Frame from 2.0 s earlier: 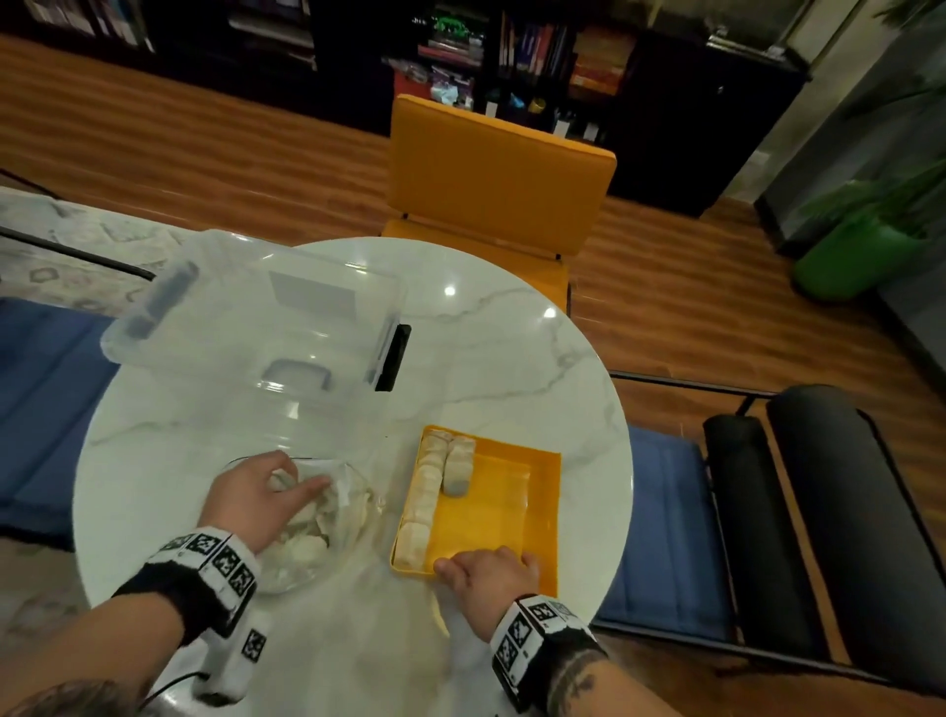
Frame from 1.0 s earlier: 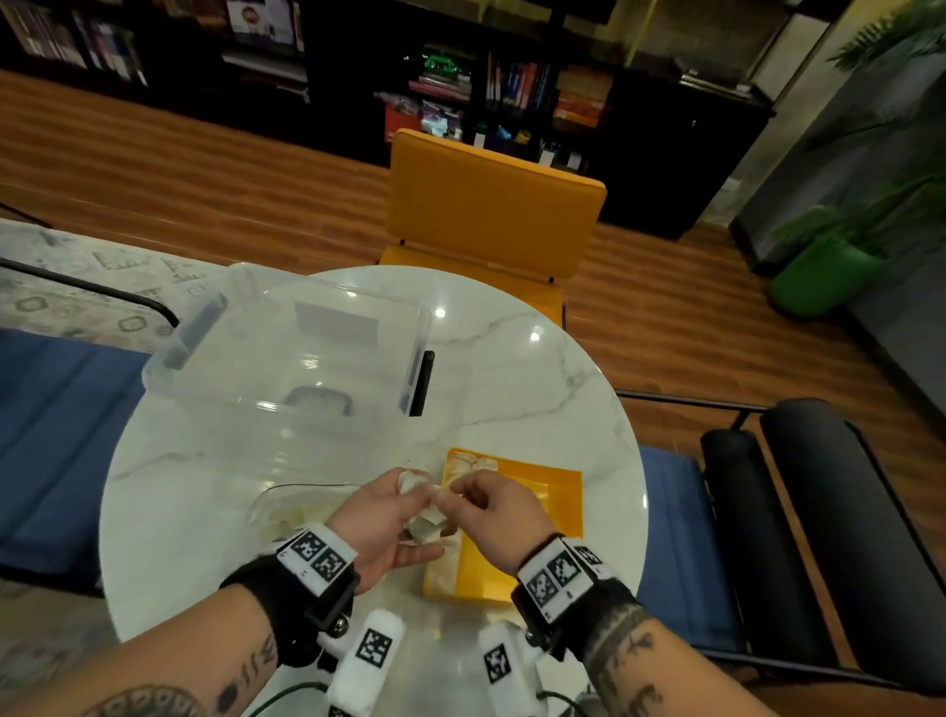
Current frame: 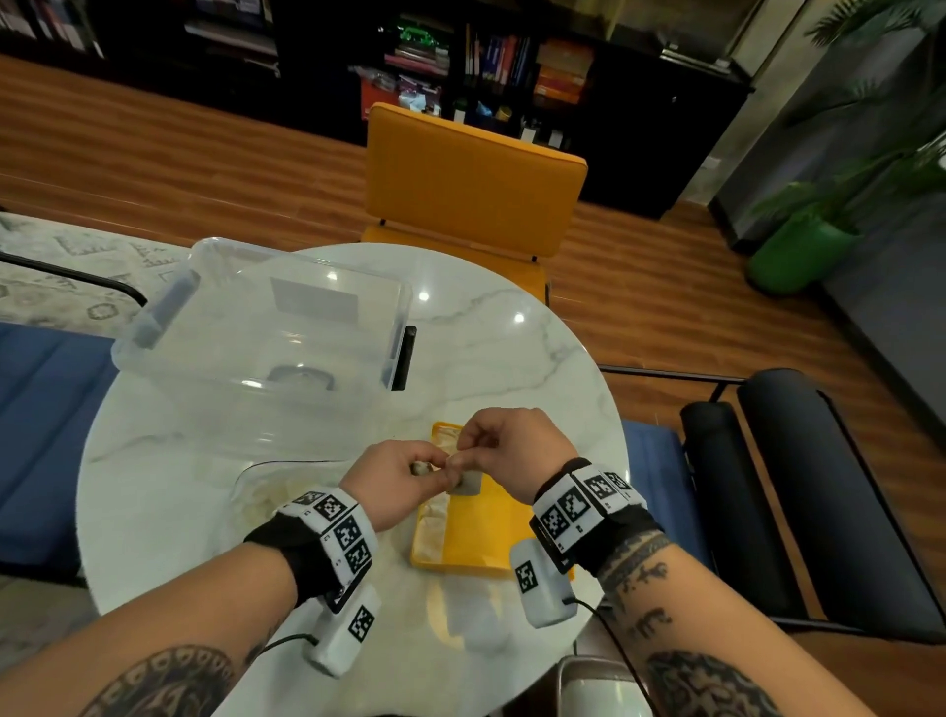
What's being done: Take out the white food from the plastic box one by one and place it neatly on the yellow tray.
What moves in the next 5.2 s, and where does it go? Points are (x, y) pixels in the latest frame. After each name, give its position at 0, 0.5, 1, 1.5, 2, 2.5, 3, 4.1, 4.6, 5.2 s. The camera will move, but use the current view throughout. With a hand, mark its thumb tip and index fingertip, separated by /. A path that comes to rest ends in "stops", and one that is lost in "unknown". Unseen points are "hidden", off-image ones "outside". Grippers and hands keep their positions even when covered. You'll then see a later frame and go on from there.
white food piece: (464, 480) (474, 513) (464, 481) (463, 488) hidden hidden hidden (464, 487) stops
white food piece: hidden hidden hidden hidden (433, 480) (450, 447) (461, 469) (472, 525) (462, 495) (463, 501)
left hand: (458, 474)/(456, 471) (418, 470)/(412, 470) (427, 486)/(417, 483) (428, 489)/(417, 487) (432, 477)/(430, 435) (450, 454)/(448, 459) (464, 460)/(463, 442) (432, 495)/(420, 489) (433, 499)/(420, 491) (419, 449)/(422, 468)
right hand: (452, 458)/(461, 450) (481, 496)/(478, 493) (470, 466)/(475, 461) (471, 477)/(479, 490) (448, 475)/(450, 466) (471, 441)/(470, 448) (466, 457)/(466, 452) (475, 517)/(483, 512) (466, 477)/(474, 471) (451, 524)/(464, 522)

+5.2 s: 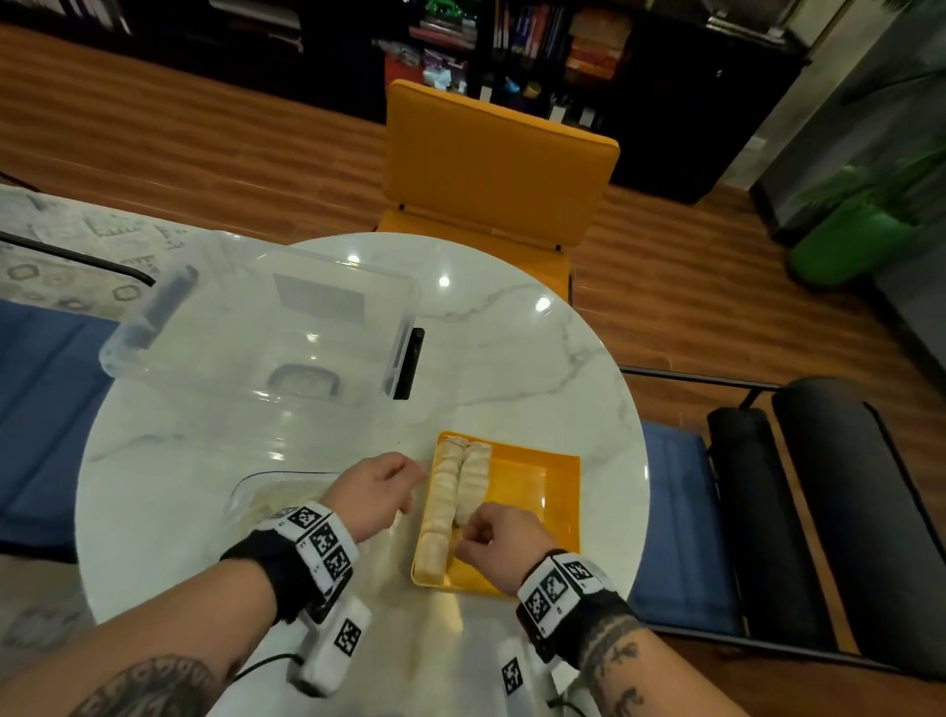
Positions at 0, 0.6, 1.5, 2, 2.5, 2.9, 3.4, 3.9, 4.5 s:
white food piece: hidden (427, 497) (472, 482) (478, 482) (491, 527) (471, 530) (468, 524) (467, 535) (467, 535)
left hand: (422, 464)/(424, 483) (426, 521)/(415, 431) (450, 472)/(455, 464) (475, 495)/(484, 443) (433, 487)/(437, 465) (430, 516)/(431, 490) (432, 517)/(430, 493) (411, 504)/(410, 495) (341, 573)/(345, 490)
right hand: (453, 543)/(467, 541) (451, 527)/(454, 512) (459, 512)/(476, 508) (487, 479)/(486, 477) (488, 514)/(491, 512) (475, 510)/(476, 507) (471, 501)/(482, 487) (471, 577)/(480, 596) (475, 570)/(479, 583)

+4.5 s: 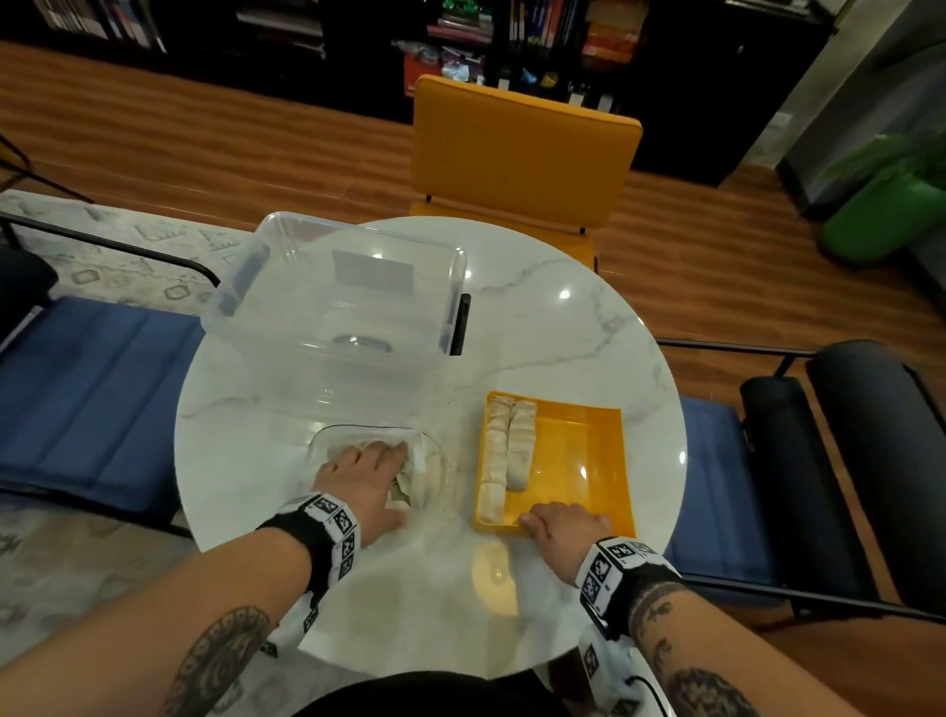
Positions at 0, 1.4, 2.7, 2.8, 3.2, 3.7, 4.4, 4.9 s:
white food piece: hidden hidden (476, 447) (486, 441) (527, 420) (544, 422) (530, 493) (521, 483)
left hand: (405, 513)/(404, 442) (385, 415)/(381, 442) (498, 370)/(479, 396) (510, 364)/(491, 390) (485, 358)/(480, 381) (542, 436)/(536, 423) (492, 453)/(478, 444) (490, 461)/(478, 457)
right hand: (526, 510)/(529, 525) (529, 515)/(530, 525) (491, 442)/(493, 450) (484, 426)/(487, 428) (535, 418)/(536, 422) (546, 425)/(557, 405) (531, 485)/(532, 481) (522, 465)/(524, 458)

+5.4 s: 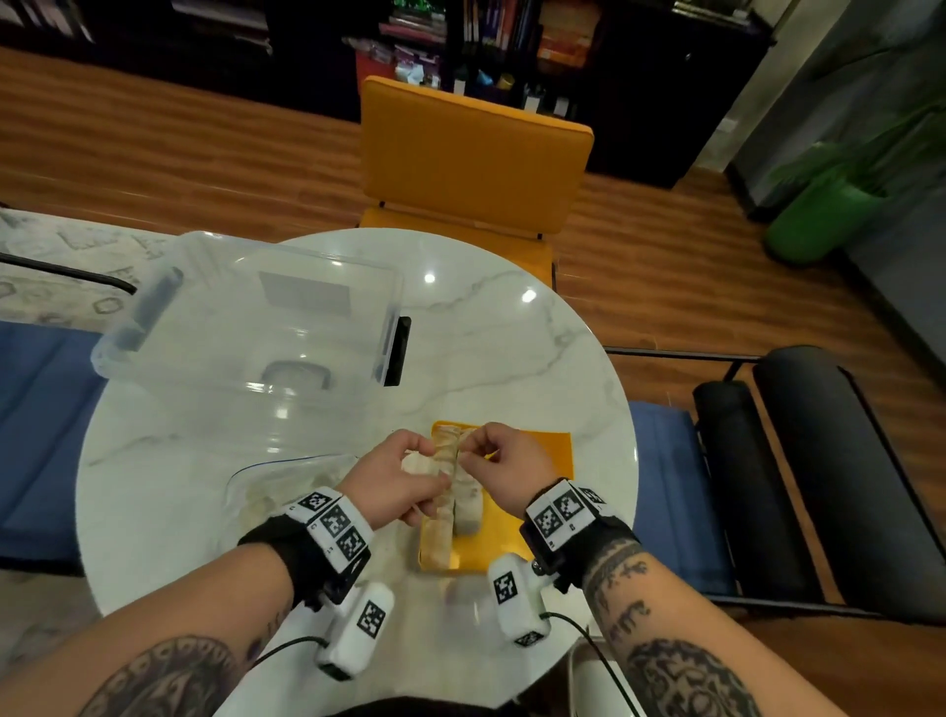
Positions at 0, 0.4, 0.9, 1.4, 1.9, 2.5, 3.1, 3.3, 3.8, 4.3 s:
white food piece: (442, 466) (440, 467) (460, 489) (496, 493) (473, 533) (466, 530) (465, 541) stops
white food piece: hidden hidden hidden hidden (422, 476) (418, 482) (417, 471) (442, 472) (474, 459) (490, 443)
left hand: (443, 484)/(431, 454) (465, 490)/(459, 459) (460, 464)/(455, 467) (426, 467)/(426, 472) (433, 489)/(431, 455) (428, 496)/(423, 464) (437, 489)/(426, 453) (449, 491)/(452, 425) (471, 451)/(473, 450) (485, 453)/(480, 457)
right hand: (462, 455)/(464, 453) (456, 460)/(464, 470) (465, 451)/(470, 446) (498, 462)/(500, 466) (473, 515)/(471, 509) (467, 502)/(473, 495) (469, 477)/(472, 468) (444, 471)/(445, 460) (489, 442)/(492, 451) (507, 426)/(509, 442)

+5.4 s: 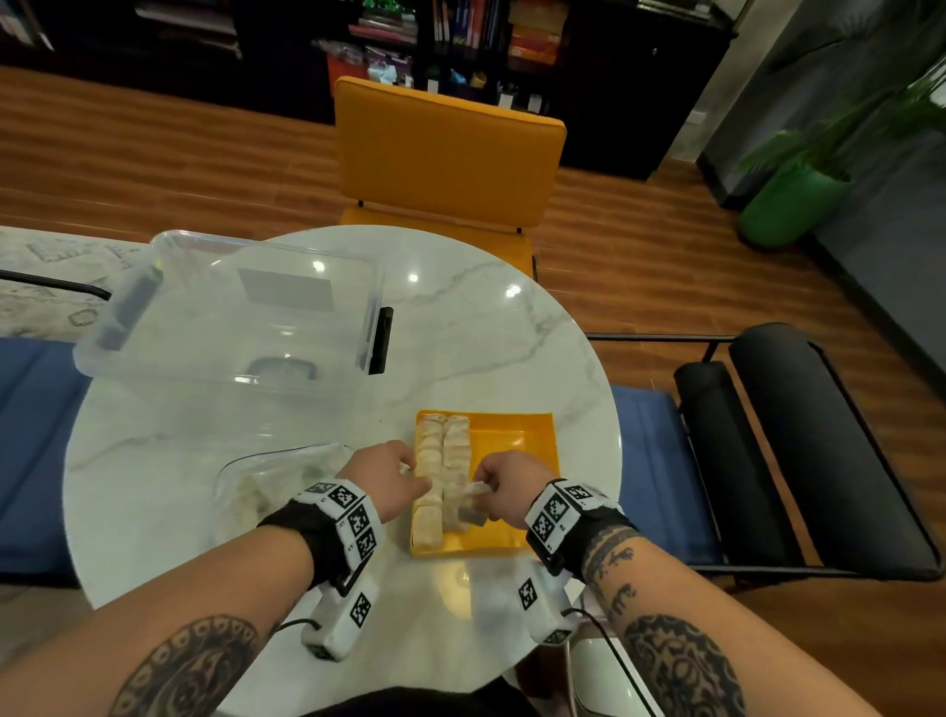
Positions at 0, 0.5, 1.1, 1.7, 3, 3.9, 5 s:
white food piece: (471, 507) (454, 518) (455, 529) stops
white food piece: hidden hidden (422, 462) (426, 448) (456, 537) stops
left hand: (428, 477)/(413, 465) (423, 492)/(411, 472) (425, 490)/(433, 434) (430, 457)/(427, 459) (409, 520)/(412, 478) (340, 534)/(334, 462) (331, 448)/(327, 453)
right hand: (479, 501)/(476, 493) (462, 505)/(460, 498) (415, 448)/(425, 446) (434, 442)/(437, 442) (462, 505)/(479, 495) (467, 539)/(469, 546) (467, 539)/(469, 546)

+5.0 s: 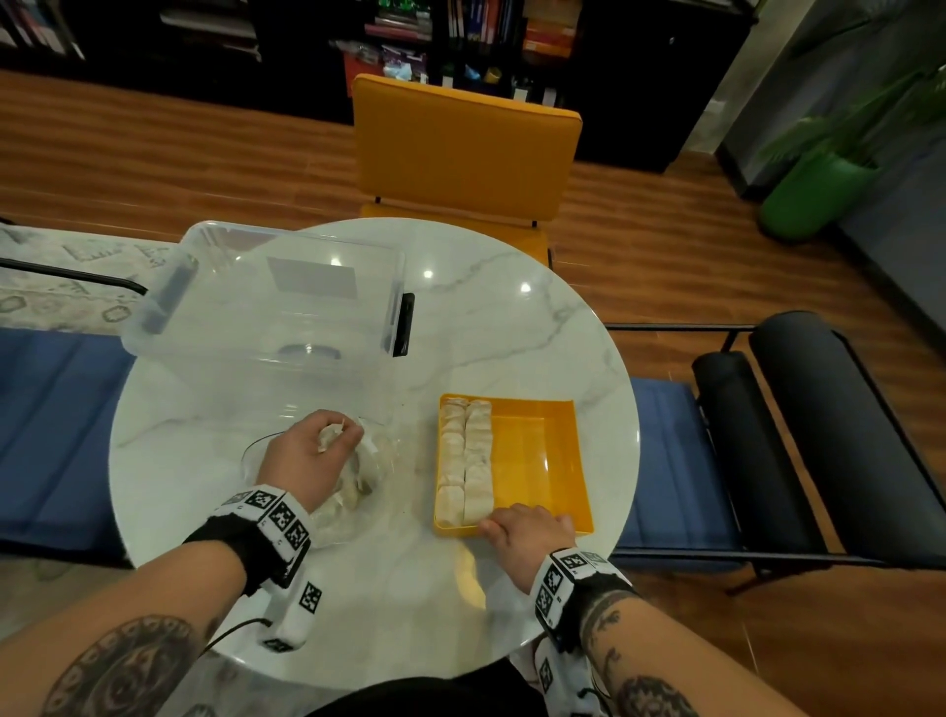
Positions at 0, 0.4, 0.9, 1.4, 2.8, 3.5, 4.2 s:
white food piece: (333, 436) (356, 444) (450, 413) (463, 405) (508, 421) (502, 420) hidden
white food piece: hidden (332, 395) (414, 374) (414, 365) (431, 431) (432, 436) (455, 413)
left hand: (358, 426)/(355, 431) (362, 378)/(368, 394) (441, 353)/(447, 375) (442, 344)/(447, 358) (450, 436)/(433, 421) (448, 436)/(440, 428) (471, 439)/(457, 381)
right hand: (488, 516)/(489, 524) (483, 521)/(489, 530) (444, 421)/(466, 420) (479, 401)/(486, 409) (517, 417)/(517, 414) (512, 417)/(514, 418) (461, 405)/(464, 406)

